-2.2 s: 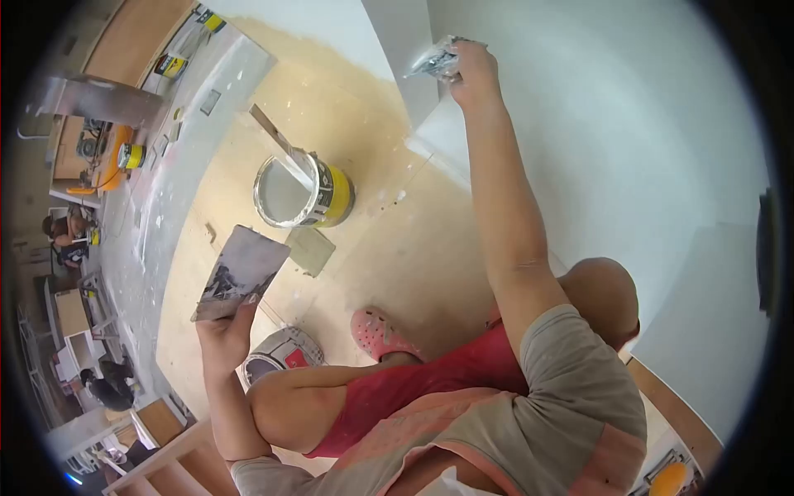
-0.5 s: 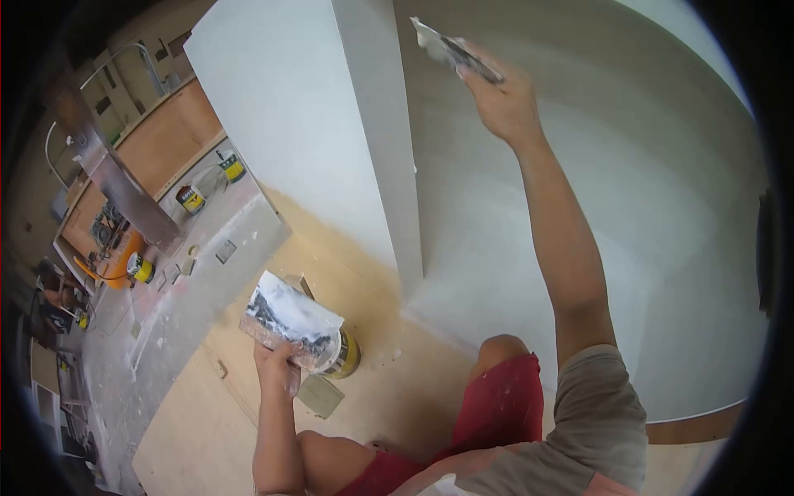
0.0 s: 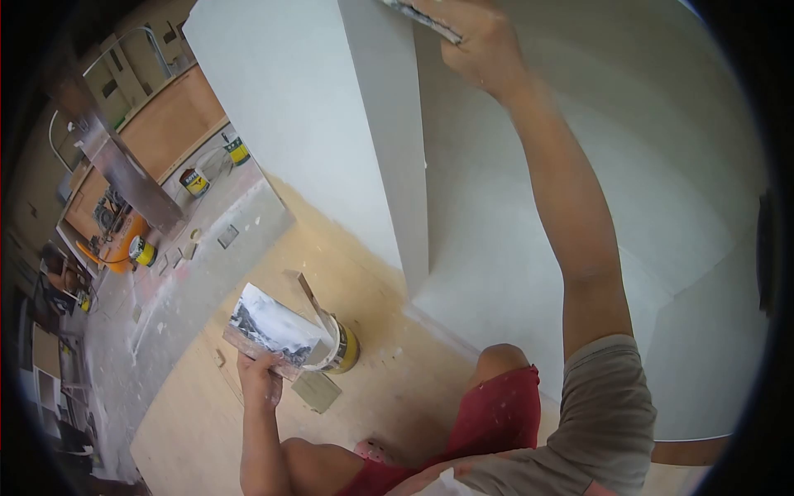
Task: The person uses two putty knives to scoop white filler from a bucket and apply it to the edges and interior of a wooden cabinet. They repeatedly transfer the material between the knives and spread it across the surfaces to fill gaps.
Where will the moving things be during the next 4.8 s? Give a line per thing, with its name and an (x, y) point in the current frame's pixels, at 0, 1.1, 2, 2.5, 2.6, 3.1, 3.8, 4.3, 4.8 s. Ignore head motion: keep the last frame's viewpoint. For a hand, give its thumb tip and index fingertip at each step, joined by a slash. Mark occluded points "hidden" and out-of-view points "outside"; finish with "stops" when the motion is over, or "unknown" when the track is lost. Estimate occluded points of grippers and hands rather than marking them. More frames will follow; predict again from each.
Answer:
wide putty knife with wooden grip: (273, 330) (308, 311) (255, 351) (236, 367) (225, 377) (225, 341) (218, 375) (216, 376) (197, 374)
smaller metal putty knife: (419, 17) (453, 175) (449, 234) (417, 308) (414, 305) (388, 312) (255, 274) (106, 319) (256, 356)
wooden stirring stick: (313, 305) (313, 305) (313, 305) (313, 305) (313, 305) (313, 305) (280, 312) (141, 360) (250, 375)
left hand: (277, 356)/(262, 327) (310, 347)/(296, 296) (258, 386)/(244, 342) (238, 402)/(220, 356) (232, 409)/(211, 362) (237, 367)/(219, 343) (222, 392)/(215, 372) (220, 390)/(214, 369) (216, 400)/(208, 384)
right hand: (444, 17)/outside (483, 203)/(451, 183) (458, 247)/(457, 236) (422, 303)/(422, 298) (418, 297)/(419, 292) (391, 311)/(389, 297) (256, 279)/(270, 265) (104, 336)/(113, 308) (257, 359)/(260, 342)

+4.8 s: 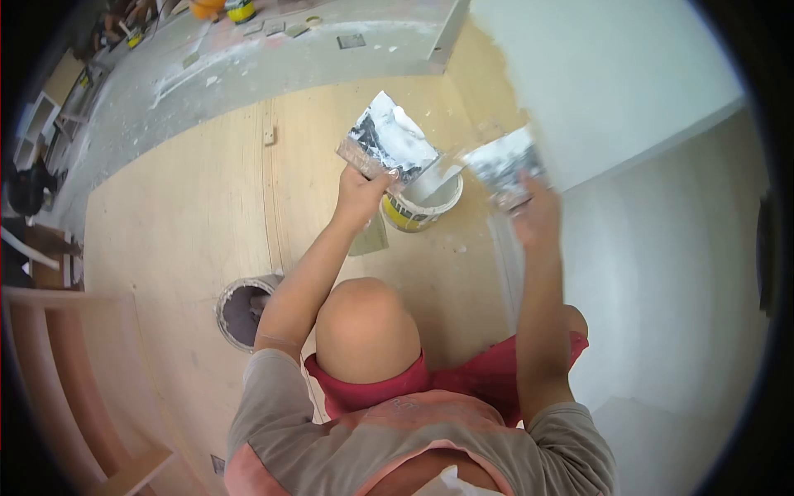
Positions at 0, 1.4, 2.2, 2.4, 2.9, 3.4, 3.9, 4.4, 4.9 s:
wide putty knife with wooden grip: (388, 140) (619, 183) (529, 87) (532, 93) (523, 98) (526, 102) (679, 139) (597, 113) (587, 130)
smaller metal putty knife: (506, 166) (638, 210) hidden hidden hidden hidden (729, 190) hidden (662, 189)
left hand: (390, 178)/(388, 157) (607, 218)/(610, 158) (527, 110)/(513, 72) (529, 115)/(518, 80) (516, 111)/(511, 83) (519, 119)/(513, 88) (679, 169)/(665, 108) (595, 133)/(581, 88) (584, 156)/(569, 103)
right hand: (519, 170)/(514, 160) (649, 242)/(648, 218) unknown

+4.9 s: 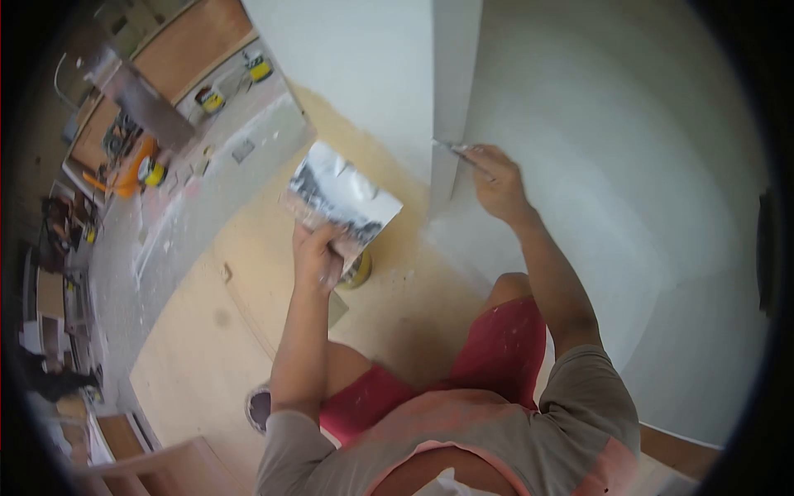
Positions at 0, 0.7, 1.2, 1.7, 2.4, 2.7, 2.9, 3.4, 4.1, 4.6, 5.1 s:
wide putty knife with wooden grip: (340, 201) (298, 194) (299, 202) (306, 205) (310, 206) (312, 206) (315, 212) (302, 232) (310, 222) (312, 217) (304, 244)
smaller metal putty knife: (462, 156) (508, 14) outside (483, 101) outside (462, 51) (455, 126) (445, 149) (473, 85) (377, 202) (441, 211)
left hand: (339, 227)/(323, 191) (305, 220)/(282, 191) (303, 227)/(285, 200) (305, 235)/(290, 200) (310, 238)/(296, 199) (308, 235)/(294, 201) (311, 241)/(296, 205) (297, 262)/(287, 221) (304, 251)/(296, 214) (304, 252)/(293, 213) unknown
right hand: (474, 172)/(456, 156) (525, 42)/(519, 10) (506, 8)/outside (478, 120)/(476, 98) outside (482, 82)/(461, 54) (468, 145)/(455, 124) (443, 164)/(450, 142) (475, 88)/(478, 84) (410, 204)/(383, 185) unknown

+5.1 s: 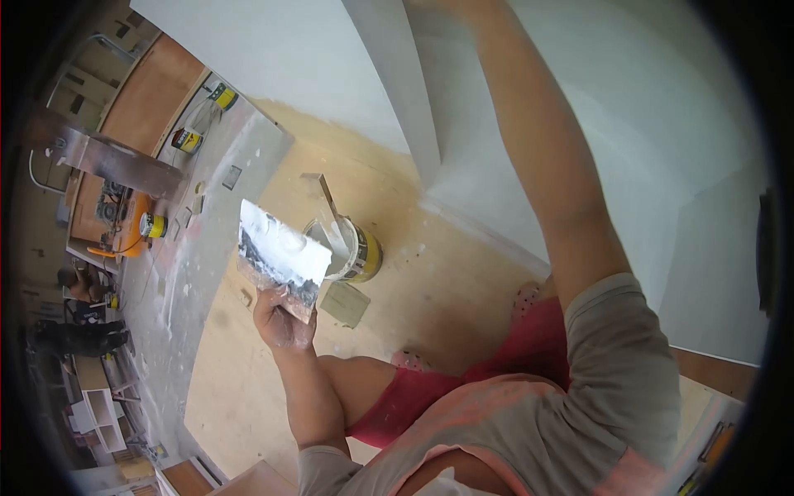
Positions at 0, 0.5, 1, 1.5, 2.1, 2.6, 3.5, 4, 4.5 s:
wide putty knife with wooden grip: (271, 283) (270, 313) (279, 317) (274, 316) (324, 246) (374, 230) (473, 227) (409, 222) (397, 229)
smaller metal putty knife: (415, 204) (459, 195) (433, 191) (433, 216) (422, 219) (457, 220) (543, 283) (631, 331) (535, 280)

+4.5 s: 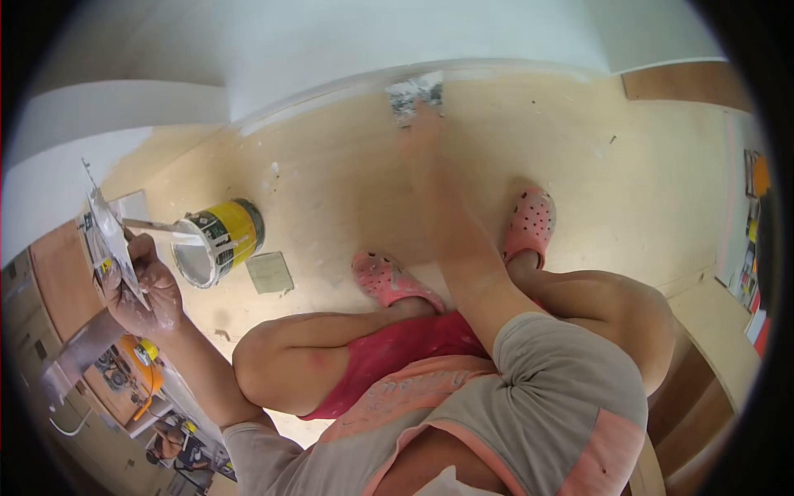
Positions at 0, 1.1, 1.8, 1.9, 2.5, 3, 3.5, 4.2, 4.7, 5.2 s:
wide putty knife with wooden grip: (109, 246) (556, 38) (265, 134) (245, 166) (243, 196) (239, 202) (253, 208) (483, 105) (463, 89) (445, 111)
smaller metal putty knife: (416, 98) (606, 72) (605, 94) (605, 87) (600, 101) (588, 95) (568, 81) (554, 104) (624, 107) (545, 81)
left hand: (116, 280)/(105, 223) (525, 75)/(548, 39) (261, 171)/(259, 147) (245, 206)/(243, 184) (244, 232)/(241, 211) (242, 235)/(239, 214) (257, 239)/(254, 222) (461, 115)/(465, 105) (447, 109)/(457, 77) (431, 126)/(438, 108)
right hand: (417, 96)/(413, 94) (626, 70)/(603, 46) (612, 97)/(610, 91) (613, 86)/(611, 83) (608, 103)/(606, 101) (588, 96)/(588, 94) (568, 85)/(569, 83) (563, 118)/(562, 92) (616, 110)/(616, 106) (542, 83)/(545, 79)

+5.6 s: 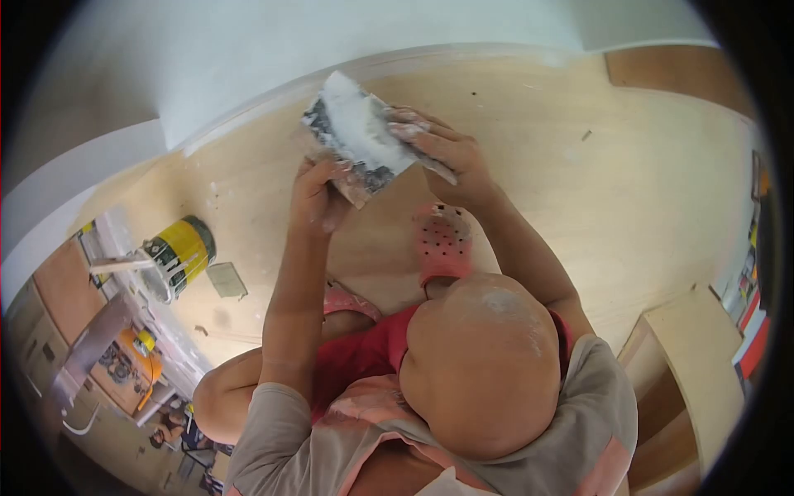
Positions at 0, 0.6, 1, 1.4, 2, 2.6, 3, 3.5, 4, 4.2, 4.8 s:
wide putty knife with wooden grip: (355, 136) (345, 148) (393, 147) (423, 180) (355, 94) (291, 155) (192, 290) (148, 277) (112, 264) (145, 252) (169, 236)
smaller metal putty knife: (416, 143) (546, 70) (558, 119) (521, 104) (454, 132) (478, 99) (469, 69) outside (457, 93) (453, 76) (435, 89)
left hand: (335, 167)/(340, 137) (331, 179)/(331, 128) (374, 173)/(376, 132) (390, 185)/(406, 143) (355, 137)/(352, 110) (285, 180)/(294, 164) (198, 314)/(200, 303) (158, 309)/(152, 290) (126, 316)/(106, 271) (156, 295)/(136, 251) (175, 275)/(168, 244)
right hand: (425, 138)/(406, 116) (547, 72)/(547, 67) (564, 128)/(565, 112) (524, 123)/(526, 98) (478, 136)/(463, 116) (482, 107)/(481, 89) (464, 68)/(466, 59) outside (461, 92)/(467, 84) (454, 78)/(464, 78) (437, 85)/(450, 81)

